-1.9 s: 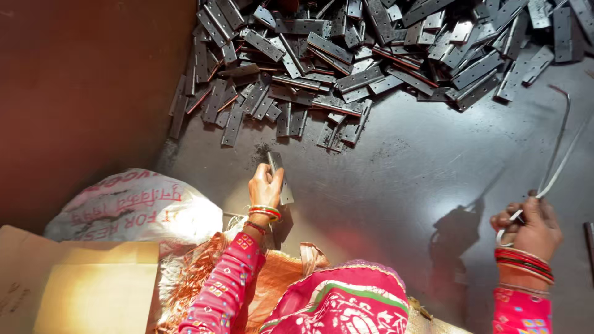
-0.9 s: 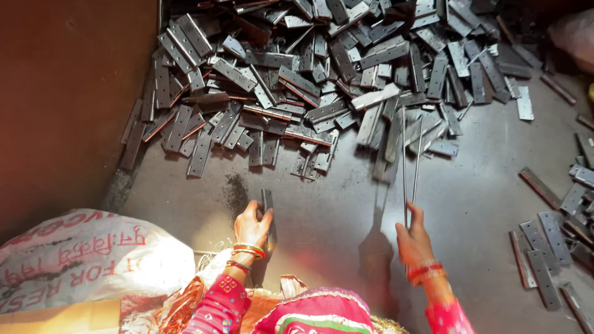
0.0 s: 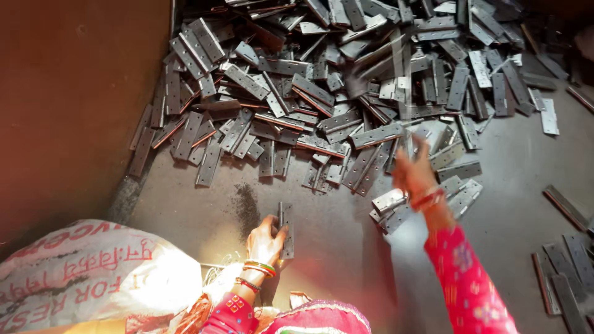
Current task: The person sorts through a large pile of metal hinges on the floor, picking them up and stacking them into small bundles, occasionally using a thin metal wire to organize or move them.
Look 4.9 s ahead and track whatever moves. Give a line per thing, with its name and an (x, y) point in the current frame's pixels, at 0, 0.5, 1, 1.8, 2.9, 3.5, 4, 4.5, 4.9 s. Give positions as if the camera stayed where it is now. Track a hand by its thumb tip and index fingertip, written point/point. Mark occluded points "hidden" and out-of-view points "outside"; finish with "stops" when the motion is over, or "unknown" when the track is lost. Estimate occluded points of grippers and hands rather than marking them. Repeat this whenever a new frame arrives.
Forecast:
bent metal wire tongs: (405, 93) (399, 179) (415, 165) outside outside (403, 107) (383, 212) (428, 190) (482, 226)
folded steel hinge: (286, 229) (286, 233) (284, 233) (282, 227) (284, 228) (282, 227) (285, 229) (283, 233) (325, 229)
dark rag: (364, 76) (345, 126) (341, 108) hidden hidden hidden hidden hidden hidden
bundle of steel hinges: hidden hidden hidden hidden hidden hidden hidden (359, 236) (369, 245)
left hand: (285, 228)/(278, 223) (283, 231)/(277, 225) (282, 231)/(277, 226) (280, 222)/(272, 220) (284, 228)/(274, 220) (282, 226)/(275, 220) (284, 229)/(276, 222) (282, 232)/(276, 225) (323, 231)/(328, 212)
right hand: (399, 151)/(411, 138) (424, 272)/(414, 244) (436, 264)/(416, 229) unknown

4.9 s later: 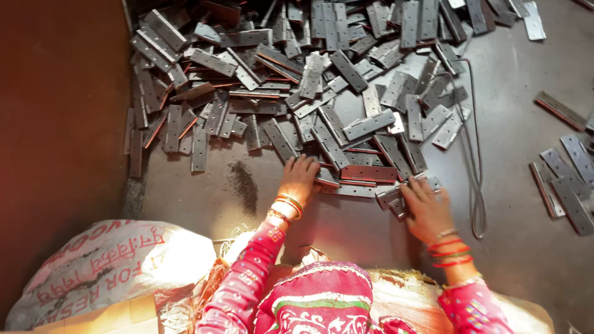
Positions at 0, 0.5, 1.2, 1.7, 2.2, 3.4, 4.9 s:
bundle of steel hinges: (362, 186) (368, 187) (373, 187) (369, 192) (366, 191) (340, 202) (367, 199)
left hand: (316, 182)/(316, 163) (333, 187)/(336, 179) (366, 179)/(352, 155) (373, 158)/(339, 140) (359, 173)/(337, 158) (314, 190)/(293, 182) (374, 191)/(350, 170)
right hand: (414, 214)/(412, 184) (398, 219)/(410, 197) (391, 218)/(408, 207) (391, 201)/(392, 201) (374, 201)/(383, 198) (372, 203)/(381, 204) (381, 199)/(379, 205)

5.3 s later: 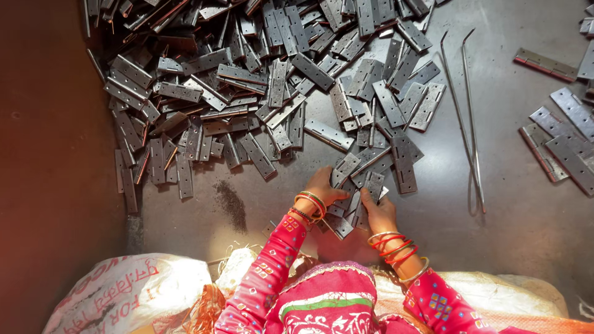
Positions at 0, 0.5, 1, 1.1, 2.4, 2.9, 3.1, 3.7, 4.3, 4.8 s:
bundle of steel hinges: (353, 199) (337, 210) (338, 197) (339, 195) (348, 196) (359, 181) (396, 177) outside hidden hidden
left hand: (347, 194)/(334, 173) (333, 219)/(319, 195) (338, 211)/(322, 179) (341, 210)/(326, 175) (348, 207)/(338, 175) (353, 196)/(343, 180) (383, 186)/(383, 174) (384, 235)/(392, 213) (304, 254)/(308, 240) (294, 203)/(285, 197)
right hand: (365, 190)/(364, 189) (347, 204)/(355, 203) (355, 200)/(360, 178) (352, 199)/(354, 174) (353, 199)/(346, 184) (373, 189)/(353, 180) (426, 179)/(385, 166) outside (394, 187)/(400, 172) (349, 228)/(350, 212)

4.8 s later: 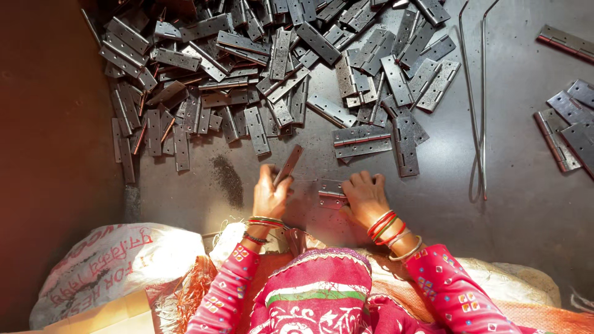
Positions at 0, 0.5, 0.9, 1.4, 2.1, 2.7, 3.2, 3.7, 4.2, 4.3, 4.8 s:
stack of steel hinges: (338, 194) (361, 172) (364, 172) (383, 155) (426, 156) (417, 156) (398, 165) (402, 163) stops
left hand: (289, 179)/(280, 172) (308, 181)/(304, 176) (306, 174)/(311, 172) (355, 161)/(349, 146) (363, 152)/(353, 134) (345, 161)/(340, 152) (379, 135)/(369, 130) (363, 102)/(356, 88) (343, 123)/(340, 119) (340, 116)/(338, 115) (342, 138)/(336, 134)
right hand: (344, 208)/(346, 192) (348, 183)/(362, 164) (357, 168)/(364, 163) (388, 148)/(375, 157) (419, 139)/(418, 142) (410, 140)/(410, 142) (400, 139)/(391, 141) (399, 146)/(397, 146) stops

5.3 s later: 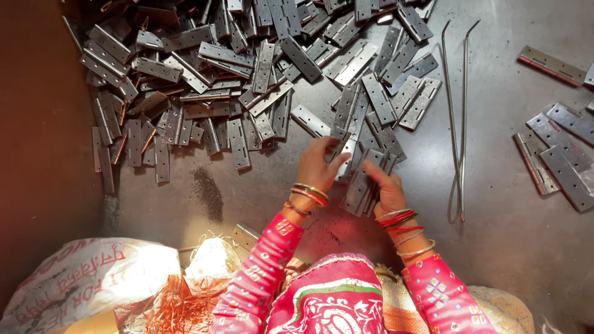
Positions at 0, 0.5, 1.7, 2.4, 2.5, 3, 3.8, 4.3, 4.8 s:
stack of steel hinges: (368, 183) (373, 173) (423, 165) (440, 163) (438, 163) (425, 165) (435, 164) (446, 163) (467, 162)
handful of steel hinges: hidden hidden (350, 144) (348, 157) (329, 134) (330, 105) (371, 122) (390, 164) (389, 196)
left hand: (345, 160)/(334, 148) (352, 156)/(346, 157) (354, 165)/(339, 144) (338, 161)/(334, 150) (330, 146)/(319, 139) (338, 123)/(316, 109) (373, 118)/(374, 112) (393, 150)/(407, 141) (387, 205)/(405, 188)
right hand: (372, 164)/(364, 162) (388, 156)/(374, 157) (430, 151)/(423, 147) (448, 151)/(442, 146) (446, 152)/(438, 147) (433, 151)/(428, 147) (444, 151)/(439, 146) (457, 151)/(449, 147) (482, 153)/(472, 148)

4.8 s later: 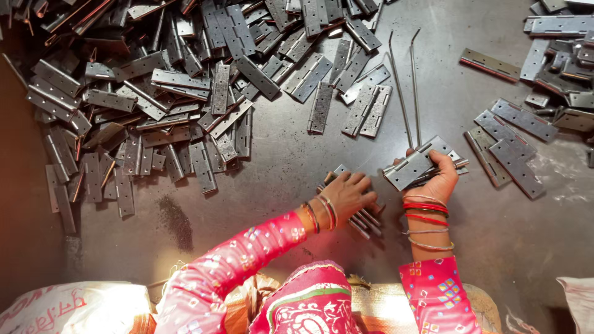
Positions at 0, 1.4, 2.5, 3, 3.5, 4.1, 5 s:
bent metal wire tongs: (411, 119) (411, 119) (411, 119) (411, 119) (411, 119) (411, 119) (405, 98)
stack of steel hinges: (423, 164) (298, 206) (296, 210) (302, 197) (459, 148) (537, 159) (537, 159)
folded steel hinge: (320, 108) (320, 108) (320, 108) (320, 108) (320, 108) (320, 108) (259, 184)
left hand: (355, 214)/(369, 195) (313, 167)/(318, 161) (272, 192)/(290, 189) (304, 210)/(297, 186) (441, 177)/(442, 133) (351, 154)/(345, 138) (263, 189)/(264, 188)
right hand: (435, 154)/(426, 150) (292, 222)/(289, 202) (290, 229)/(298, 200) (299, 212)/(298, 190) (469, 144)/(445, 133) (467, 142)/(459, 140) (395, 145)/(399, 134)

